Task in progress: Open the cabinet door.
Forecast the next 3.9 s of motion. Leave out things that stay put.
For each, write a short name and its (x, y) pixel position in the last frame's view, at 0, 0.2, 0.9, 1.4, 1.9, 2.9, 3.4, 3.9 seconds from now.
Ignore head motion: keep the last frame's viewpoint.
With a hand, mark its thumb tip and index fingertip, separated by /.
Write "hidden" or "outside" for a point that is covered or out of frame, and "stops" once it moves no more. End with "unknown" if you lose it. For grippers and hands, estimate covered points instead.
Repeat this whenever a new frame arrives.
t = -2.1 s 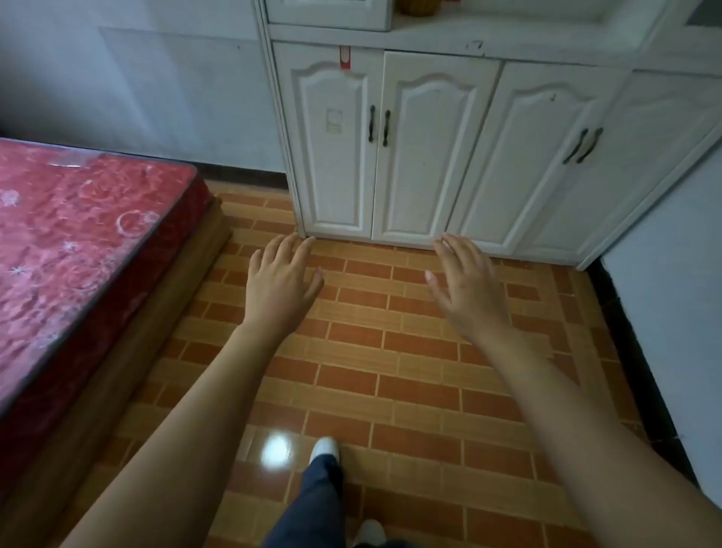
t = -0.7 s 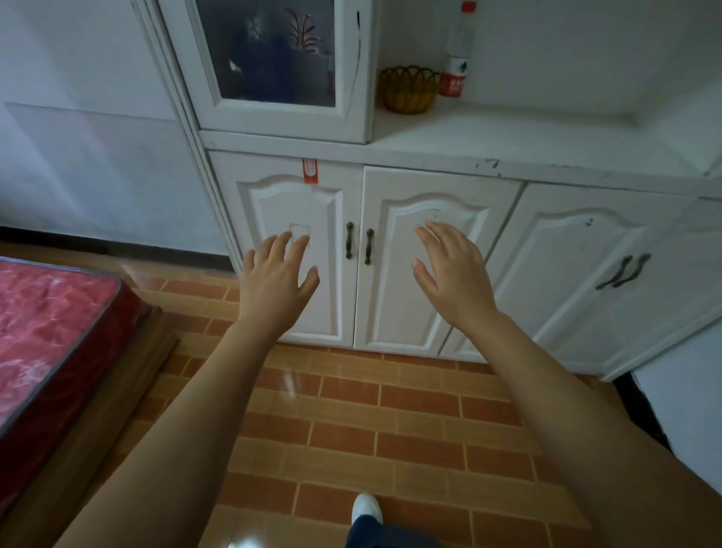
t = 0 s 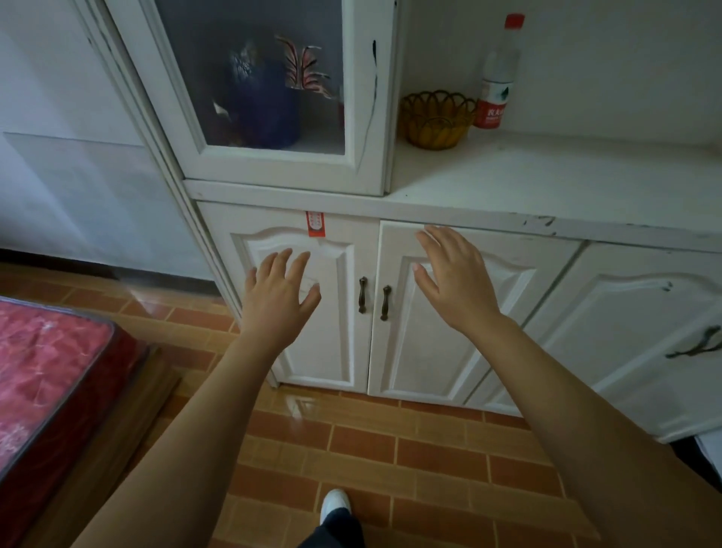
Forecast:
white glass-paned cabinet door: (265, 90) (265, 90) (265, 90) (265, 90) (265, 90) (265, 90) (265, 90) outside
left hand: (317, 282)/(303, 249) (316, 258)/(304, 228) (333, 171)/(312, 134) (315, 35)/outside (290, 36)/outside outside outside outside
right hand: (417, 264)/(420, 236) (405, 241)/(409, 218) (410, 165)/(411, 142) (417, 22)/outside outside (368, 20)/outside (369, 28)/outside (372, 32)/outside

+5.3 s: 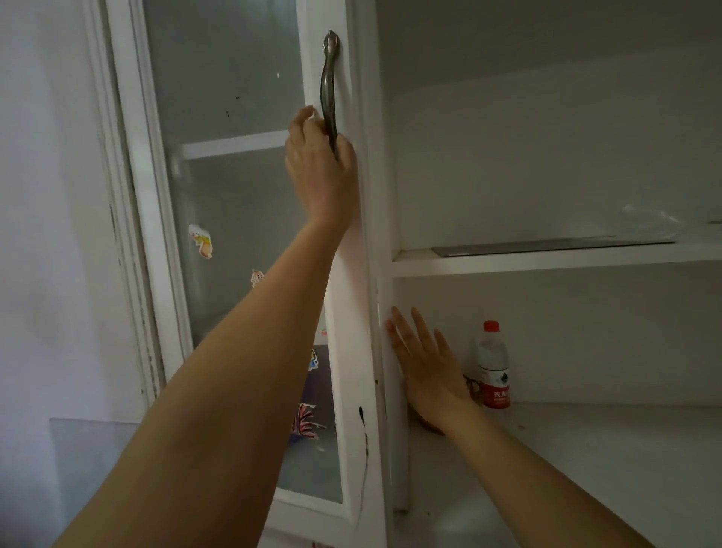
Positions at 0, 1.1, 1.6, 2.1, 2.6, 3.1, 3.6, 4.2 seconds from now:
white glass-paned cabinet door: (243, 226) (248, 249) (226, 313) (119, 356) outside outside outside outside
left hand: (333, 141)/(332, 137) (348, 234)/(283, 176) (299, 246)/(231, 173) (137, 253)/(55, 159) outside outside outside (29, 463)/(22, 417)
right hand: (408, 363)/(398, 314) (335, 442)/(328, 362) (298, 477)/(278, 427) outside/(166, 452) outside outside outside (138, 520)/(117, 452)

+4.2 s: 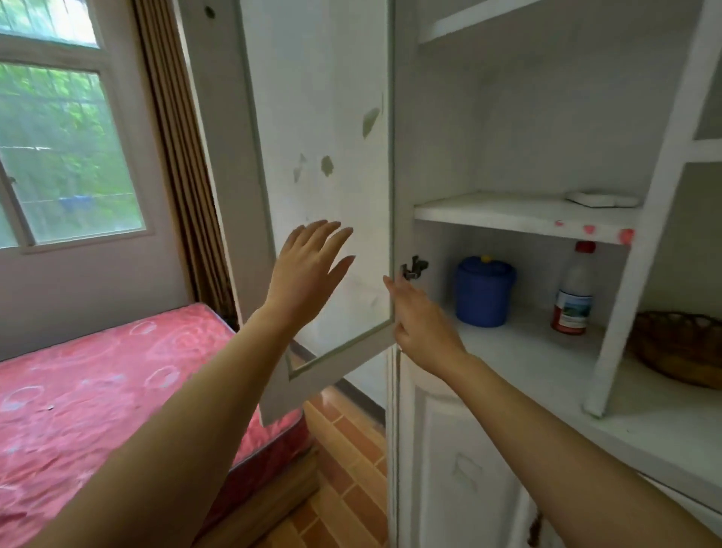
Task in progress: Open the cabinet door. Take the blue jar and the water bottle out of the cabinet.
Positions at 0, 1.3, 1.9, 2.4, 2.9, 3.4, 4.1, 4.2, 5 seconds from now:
blue lidded jar with yellow knob: (484, 292) (484, 292) (484, 292) (484, 292) (480, 285) (480, 284) (481, 285) (479, 286) (459, 311)
clear water bottle with red cap: (575, 292) (575, 292) (575, 292) (575, 292) (574, 289) (577, 295) (568, 296) (565, 295) (548, 325)
left hand: (350, 257)/(346, 230) (469, 329)/(466, 304) (450, 319)/(452, 293) (456, 320)/(458, 295) (483, 304)/(459, 271) (495, 292)/(467, 261) (495, 293)/(467, 263) (494, 294)/(466, 264) (478, 325)/(446, 280)
right hand: (394, 316)/(386, 270) (580, 376)/(584, 346) (525, 364)/(546, 342) (524, 340)/(553, 324) (543, 317)/(570, 310) (549, 301)/(579, 301) (550, 302)/(568, 299) (548, 301)/(567, 297) (519, 341)/(559, 337)

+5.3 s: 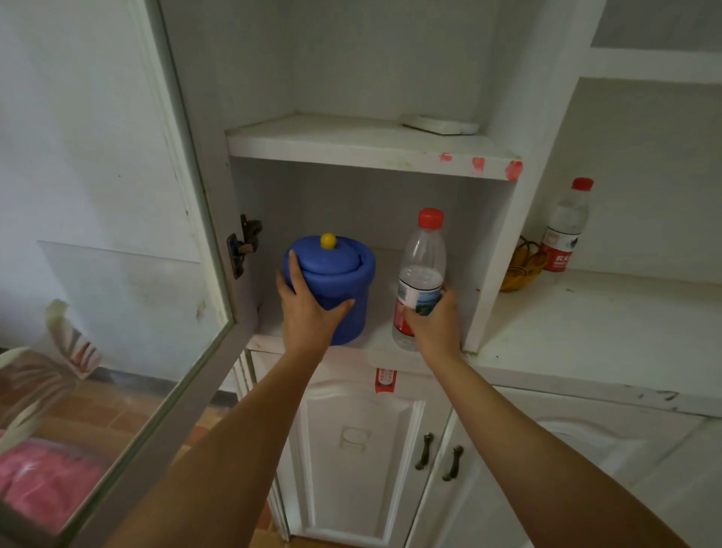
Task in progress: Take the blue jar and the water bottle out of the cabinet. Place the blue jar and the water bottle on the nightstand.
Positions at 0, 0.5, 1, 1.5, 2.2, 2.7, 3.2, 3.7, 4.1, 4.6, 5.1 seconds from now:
blue lidded jar with yellow knob: (331, 288) (331, 286) (329, 287) (338, 328) outside hidden hidden hidden hidden hidden hidden
clear water bottle with red cap: (420, 280) (419, 279) (427, 286) (465, 327) outside hidden hidden hidden hidden hidden hidden
left hand: (354, 301)/(294, 249) (359, 302)/(298, 252) (358, 306)/(293, 251) (375, 361)/(291, 289) unknown
right hand: (400, 305)/(434, 284) (394, 310)/(429, 279) (401, 319)/(437, 290) (430, 373)/(475, 336) outside unknown

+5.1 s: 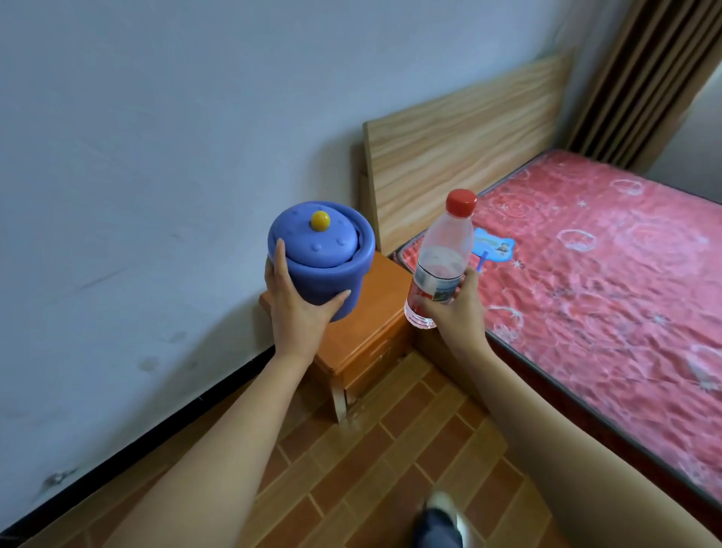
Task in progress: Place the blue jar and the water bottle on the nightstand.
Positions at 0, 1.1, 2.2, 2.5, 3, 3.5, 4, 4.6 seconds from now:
blue lidded jar with yellow knob: (323, 259) (328, 219) (333, 274) (333, 279) stops
clear water bottle with red cap: (440, 261) (388, 205) (369, 266) stops
left hand: (350, 289)/(282, 236) (350, 232)/(302, 212) (351, 284)/(317, 276) (352, 289)/(317, 282) (354, 287)/(322, 285) (356, 284)/(323, 280) (346, 269)/(322, 261) (310, 236)/(294, 225)
right hand: (412, 298)/(446, 270) (383, 227)/(394, 209) (365, 282)/(372, 264) (365, 282)/(373, 265) (367, 283)/(376, 268) (365, 282)/(375, 262) (385, 251)/(392, 229) (359, 204)/(352, 186)

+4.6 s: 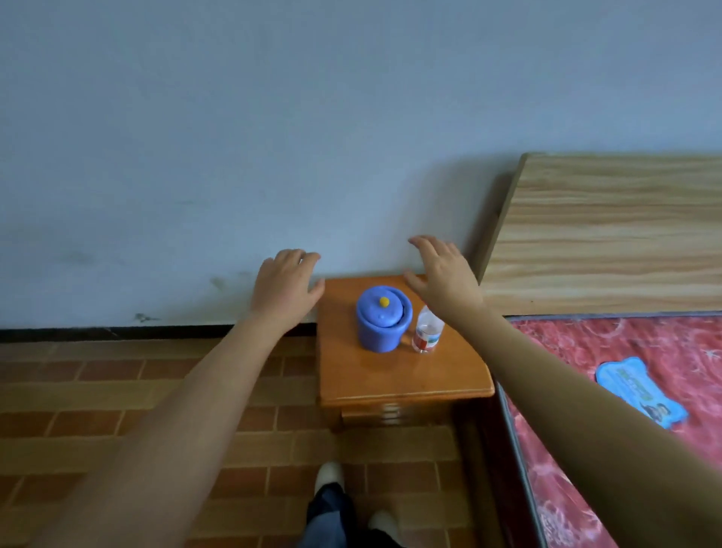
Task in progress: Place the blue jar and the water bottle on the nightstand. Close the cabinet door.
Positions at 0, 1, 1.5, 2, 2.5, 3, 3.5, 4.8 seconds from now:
left hand: (319, 277)/(315, 253) outside unknown
right hand: (404, 269)/(413, 240) outside unknown

